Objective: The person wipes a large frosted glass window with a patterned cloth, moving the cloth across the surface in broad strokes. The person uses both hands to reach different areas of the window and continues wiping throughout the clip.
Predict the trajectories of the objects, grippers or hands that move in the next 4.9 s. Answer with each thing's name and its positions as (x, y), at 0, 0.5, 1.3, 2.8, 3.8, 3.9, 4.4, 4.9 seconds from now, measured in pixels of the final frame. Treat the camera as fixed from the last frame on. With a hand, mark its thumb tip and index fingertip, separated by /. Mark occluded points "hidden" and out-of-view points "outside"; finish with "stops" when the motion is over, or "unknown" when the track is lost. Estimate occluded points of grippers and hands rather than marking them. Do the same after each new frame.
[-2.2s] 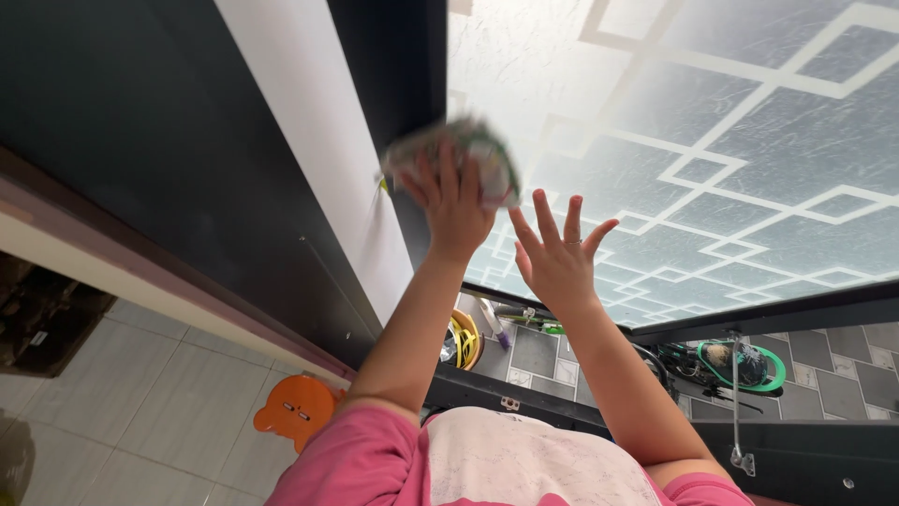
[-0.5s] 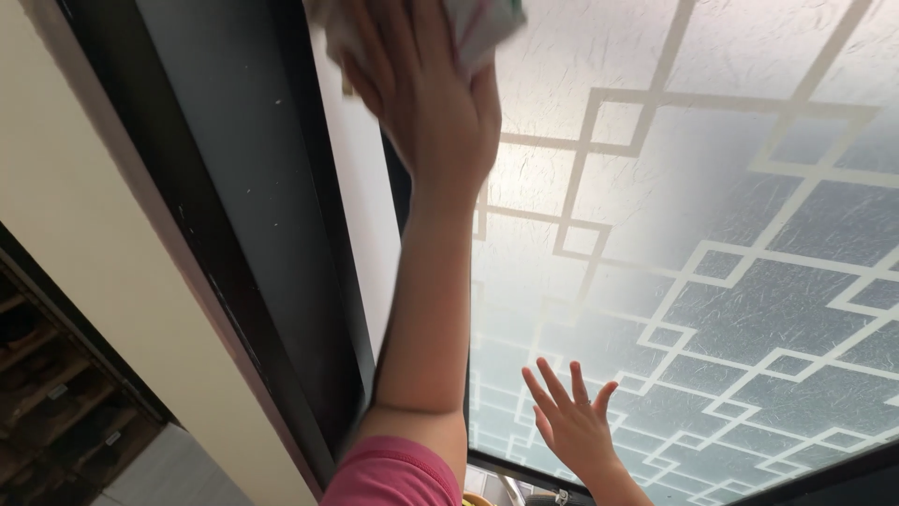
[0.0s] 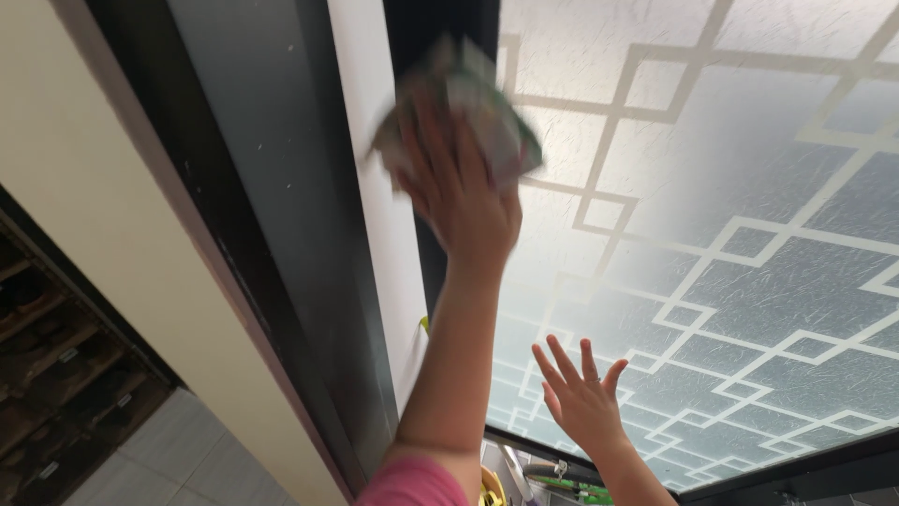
white plaid cloth: (455, 119) (461, 231) (465, 323) (469, 367) (458, 341) (461, 367) (445, 277) (452, 349)
right hand: (547, 380)/(534, 347) (549, 386)/(540, 352) (561, 402)/(546, 368) (558, 410)/(545, 376) stops

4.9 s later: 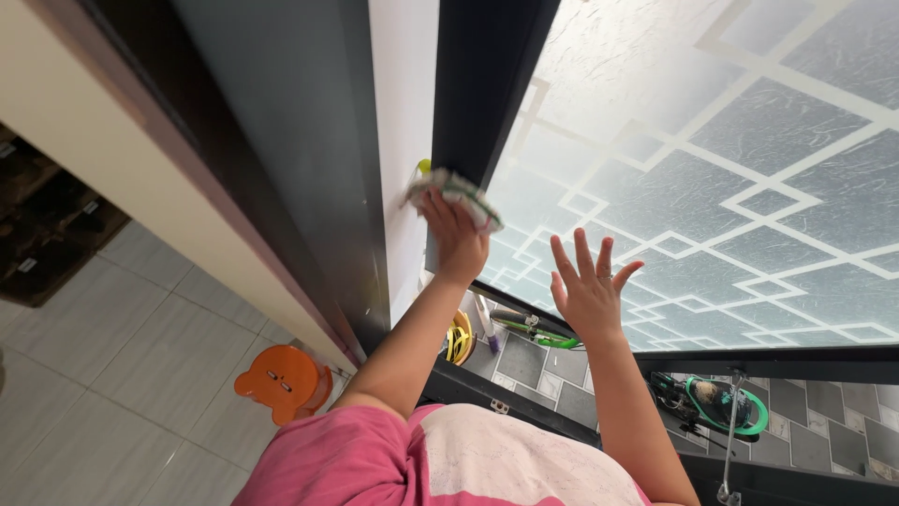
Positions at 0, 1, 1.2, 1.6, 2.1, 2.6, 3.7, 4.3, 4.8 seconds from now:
white plaid cloth: (454, 198) (487, 42) (461, 150) (445, 216) (467, 98) (465, 221) (450, 237) (459, 178) (460, 251)
left hand: (482, 216)/(457, 196) (533, 94)/(499, 37) (498, 177)/(472, 150) (468, 230)/(455, 214) (502, 147)/(475, 100) (482, 241)/(475, 217) (472, 254)/(457, 230) (483, 193)/(459, 160) (471, 272)/(462, 243)

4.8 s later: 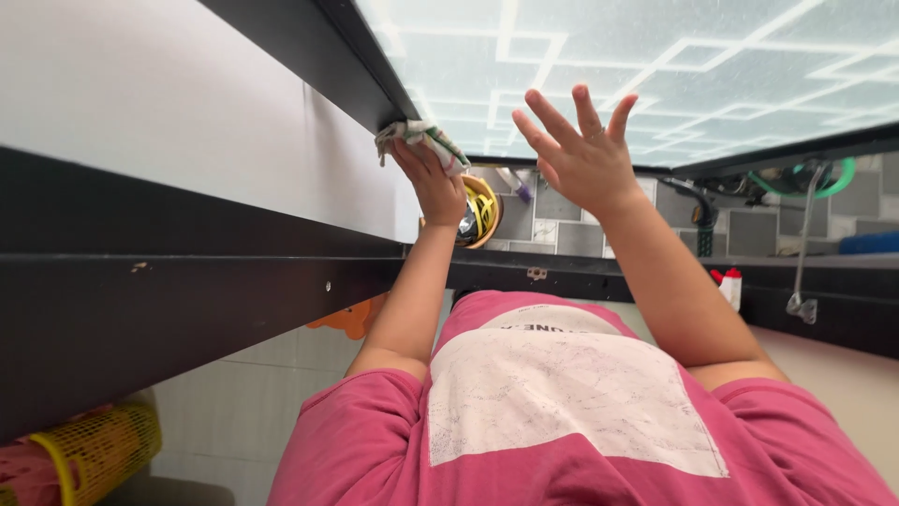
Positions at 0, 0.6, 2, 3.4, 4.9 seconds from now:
white plaid cloth: (421, 145) (368, 81) (360, 59) (371, 108) (388, 132)
left hand: (446, 162)/(418, 136) (433, 99)/(366, 87) (429, 81)/(358, 57) (434, 115)/(361, 110) (426, 141)/(391, 129)
right hand: (546, 139)/(514, 113) (547, 138)/(515, 114) (548, 144)/(521, 121) (556, 151)/(527, 131) (558, 151)/(523, 136)

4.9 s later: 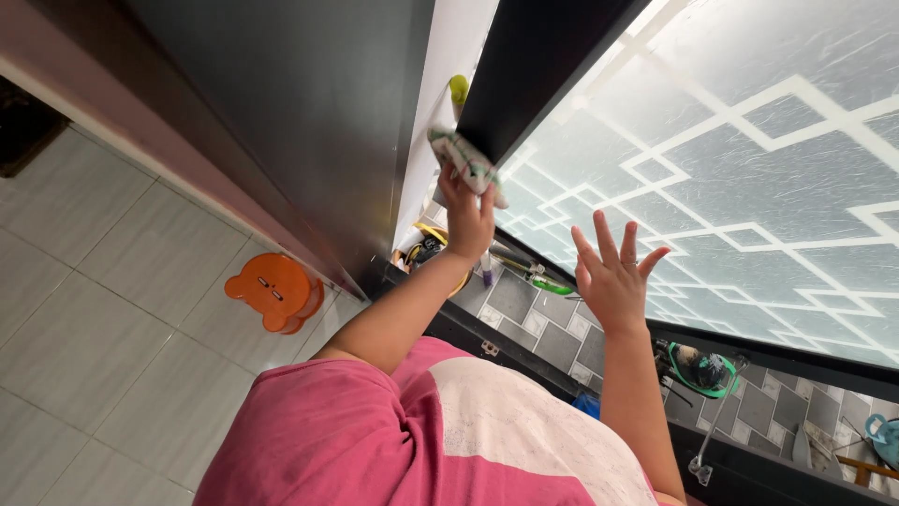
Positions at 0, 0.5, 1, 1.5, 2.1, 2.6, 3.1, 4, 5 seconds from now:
white plaid cloth: (468, 164) (480, 154) (456, 179) (492, 142) (482, 152) (473, 158) (474, 164) (456, 178) (466, 175)
left hand: (492, 188)/(472, 163) (505, 181)/(483, 153) (483, 193)/(457, 179) (526, 174)/(491, 139) (508, 183)/(497, 157) (495, 184)/(482, 160) (498, 182)/(471, 158) (475, 189)/(450, 168) (483, 187)/(468, 171)

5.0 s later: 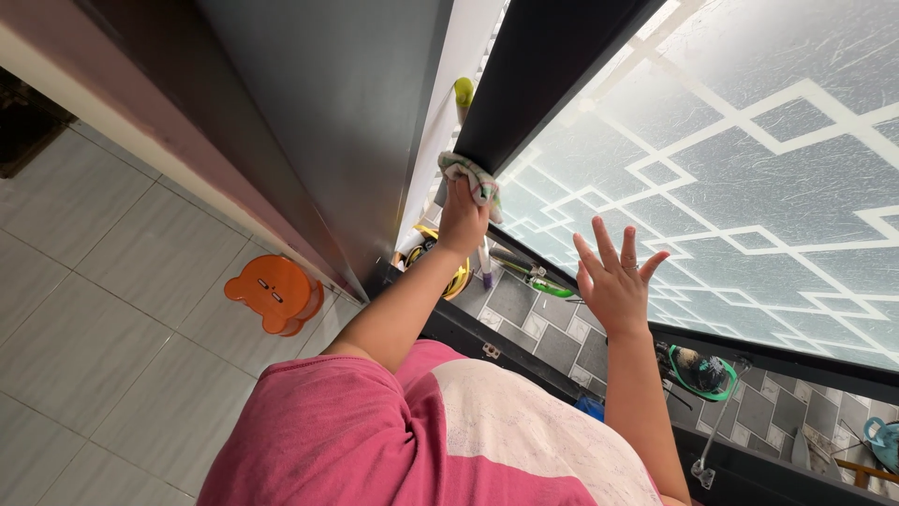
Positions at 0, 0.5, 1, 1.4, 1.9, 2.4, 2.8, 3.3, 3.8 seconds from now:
white plaid cloth: (471, 180) (501, 124) (471, 189) (507, 126) (461, 191) (491, 154) (456, 200) (475, 192) (460, 208)
left hand: (487, 192)/(473, 176) (531, 148)/(498, 120) (481, 190)/(461, 176) (536, 146)/(504, 122) (472, 186)/(449, 175) (509, 166)/(487, 153) (458, 190)/(438, 180) (469, 194)/(451, 176) (461, 212)/(434, 205)
right hand: (586, 262)/(573, 237) (584, 260)/(572, 236) (584, 260)/(571, 237) (584, 260)/(572, 236) (583, 261)/(571, 238) (584, 259)/(571, 236) (580, 263)/(569, 236) (579, 267)/(570, 237) (554, 262)/(548, 229)

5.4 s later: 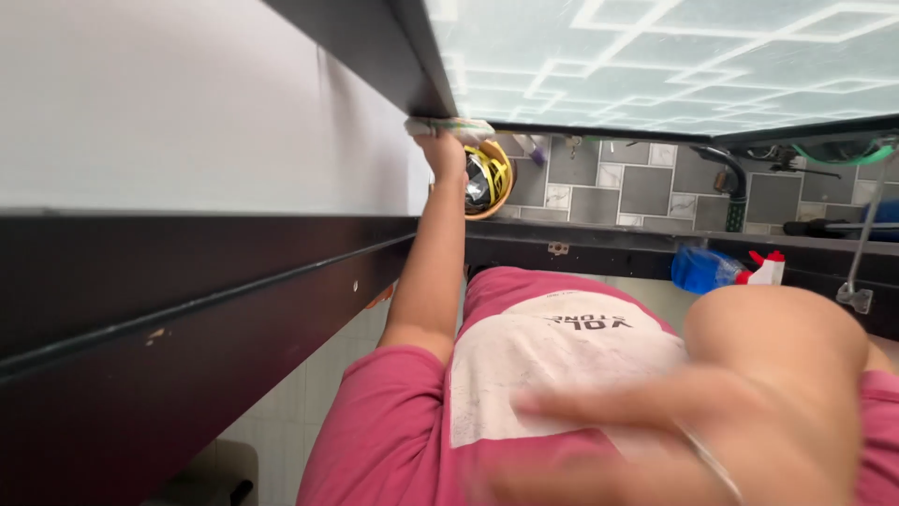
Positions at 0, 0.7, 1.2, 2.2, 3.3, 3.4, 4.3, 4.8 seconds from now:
white plaid cloth: (449, 128) (459, 140) (448, 142) (462, 145) (495, 111) (496, 115) (493, 131) (519, 128)
left hand: (446, 127)/(423, 132) (447, 130)/(429, 132) (436, 134)/(420, 135) (460, 144)/(437, 145) (480, 117)/(450, 104) (488, 115)/(459, 109) (488, 128)/(473, 123) (509, 126)/(488, 120)

